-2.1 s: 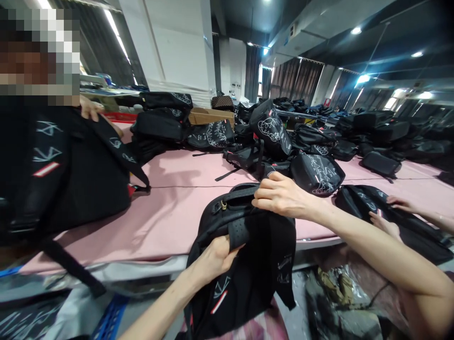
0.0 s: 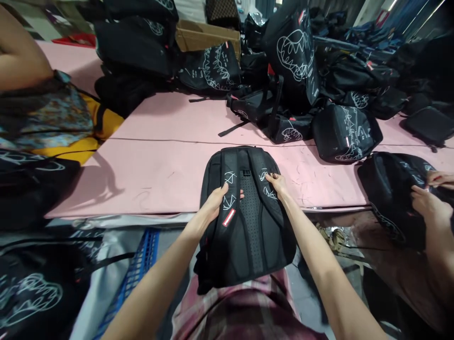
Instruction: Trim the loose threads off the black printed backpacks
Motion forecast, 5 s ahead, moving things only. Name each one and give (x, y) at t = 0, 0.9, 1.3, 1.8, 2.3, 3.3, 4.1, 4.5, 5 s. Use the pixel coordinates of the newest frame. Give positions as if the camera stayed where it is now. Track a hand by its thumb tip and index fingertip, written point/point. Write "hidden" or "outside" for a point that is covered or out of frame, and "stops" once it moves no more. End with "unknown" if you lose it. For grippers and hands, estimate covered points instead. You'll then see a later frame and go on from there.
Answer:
black printed backpack: (245, 215) (241, 223) (243, 219) (243, 216) (248, 217) (253, 218) (247, 184) (249, 186) (251, 191)
small thread snips: (268, 174) (300, 219) (300, 219) (292, 219) (293, 214) (302, 214) (263, 208) (284, 161) (269, 154)
left hand: (230, 185)/(239, 191) (214, 226)/(215, 224) (251, 220)/(253, 216) (284, 213)/(284, 214) (282, 211)/(283, 210) (266, 198)/(265, 204) (259, 143)/(257, 148) (262, 151)/(261, 151) (261, 147)/(258, 152)
right hand: (265, 176)/(269, 180) (290, 223)/(287, 220) (290, 222)/(287, 221) (288, 222)/(285, 219) (295, 218)/(295, 214) (301, 218)/(302, 211) (261, 211)/(262, 212) (280, 163)/(283, 157) (270, 153)/(270, 155)

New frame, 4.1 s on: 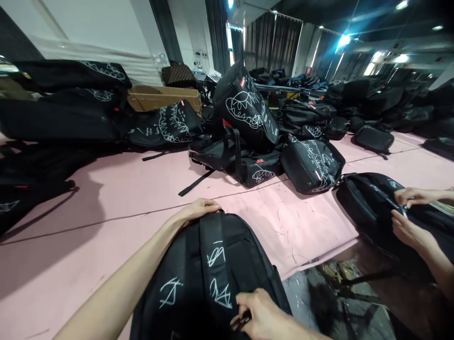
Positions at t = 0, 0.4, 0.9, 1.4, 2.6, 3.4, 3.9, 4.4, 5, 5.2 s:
black printed backpack: (209, 283) (215, 281) (219, 284) (216, 288) (226, 279) (232, 297) stops
small thread snips: (239, 319) (256, 223) (238, 215) hidden (265, 209) (272, 221) (265, 219) (264, 215) stops
left hand: (222, 208)/(221, 212) (229, 214)/(228, 214) (226, 210)/(225, 214) (224, 208)/(223, 213) (245, 197)/(237, 205) (251, 207)/(236, 209) stops
right hand: (235, 331)/(238, 331) (252, 229)/(255, 216) (239, 215)/(241, 216) (239, 212)/(240, 214) (258, 210)/(257, 221) (273, 226)/(273, 220) (267, 221)/(269, 220) (265, 217)/(267, 216) stops

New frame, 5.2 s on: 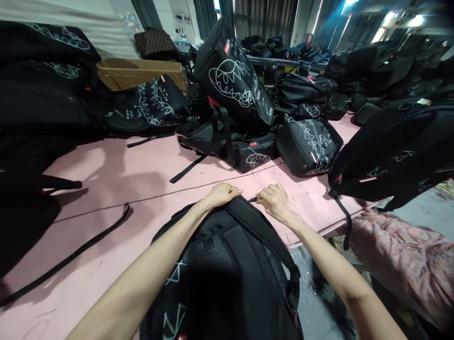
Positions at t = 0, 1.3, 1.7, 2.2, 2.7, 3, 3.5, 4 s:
black printed backpack: (221, 276) (222, 284) (227, 301) (230, 329) (220, 335) (214, 332) (195, 339) (185, 322)
small thread snips: (254, 199) (278, 222) (313, 257) (322, 277) (302, 312) (315, 269) (234, 268) (186, 206)
left hand: (242, 192)/(227, 195) (242, 189)/(230, 196) (242, 192)/(232, 200) (211, 258)/(193, 234) outside/(175, 329) (168, 315)/(170, 296) (134, 267)/(146, 261) (86, 339)/(95, 295)
right hand: (255, 200)/(257, 200) (271, 230)/(270, 227) (305, 269)/(306, 275) (311, 283)/(305, 290) (293, 339)/(285, 319) (298, 277)/(296, 259) (219, 272)/(218, 270) (167, 212)/(165, 208)

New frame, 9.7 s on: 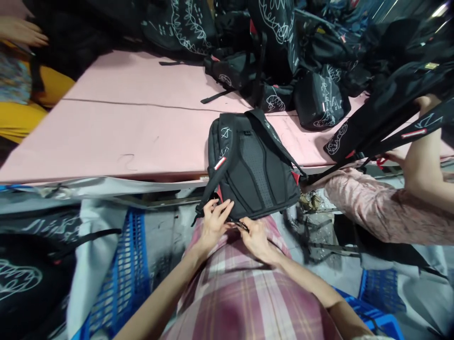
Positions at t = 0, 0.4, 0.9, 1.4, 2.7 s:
black printed backpack: (252, 167) (250, 166) (247, 169) (243, 168) (236, 163)
small thread snips: (241, 226) (264, 213) (289, 200) (274, 208) (214, 140)
left hand: (233, 218)/(233, 203) (230, 204)/(229, 192) (245, 205)/(238, 198) (218, 181)/(221, 175) (198, 126)/(197, 126)
right hand: (243, 226)/(236, 228) (286, 193)/(283, 194) (285, 196)/(282, 198) (274, 207)/(267, 206) (209, 143)/(209, 133)

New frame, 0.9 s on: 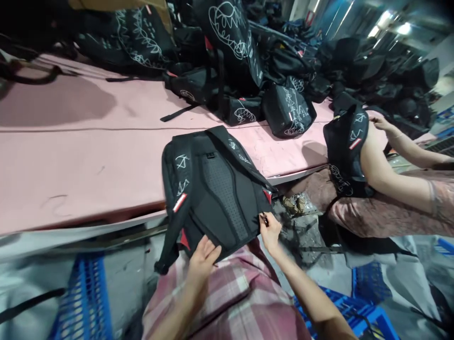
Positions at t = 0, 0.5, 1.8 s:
black printed backpack: (214, 194) (210, 192) (201, 189)
small thread snips: (265, 219) (250, 230) (172, 167)
left hand: (214, 237)/(207, 228) (179, 213)/(183, 206) (152, 152)/(152, 152)
right hand: (260, 216)/(258, 217) (250, 230)/(242, 229) (165, 172)/(165, 159)

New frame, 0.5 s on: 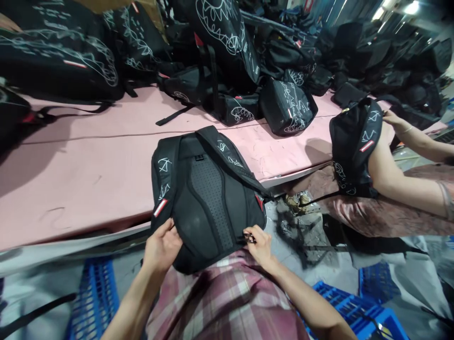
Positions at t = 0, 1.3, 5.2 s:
black printed backpack: (207, 200) (196, 198) hidden
small thread snips: (250, 238) (165, 176) (223, 135)
left hand: (176, 224)/(179, 217) (145, 162)/(145, 161) unknown
right hand: (250, 237)/(242, 237) (158, 182)/(159, 169) (226, 135)/(223, 134)

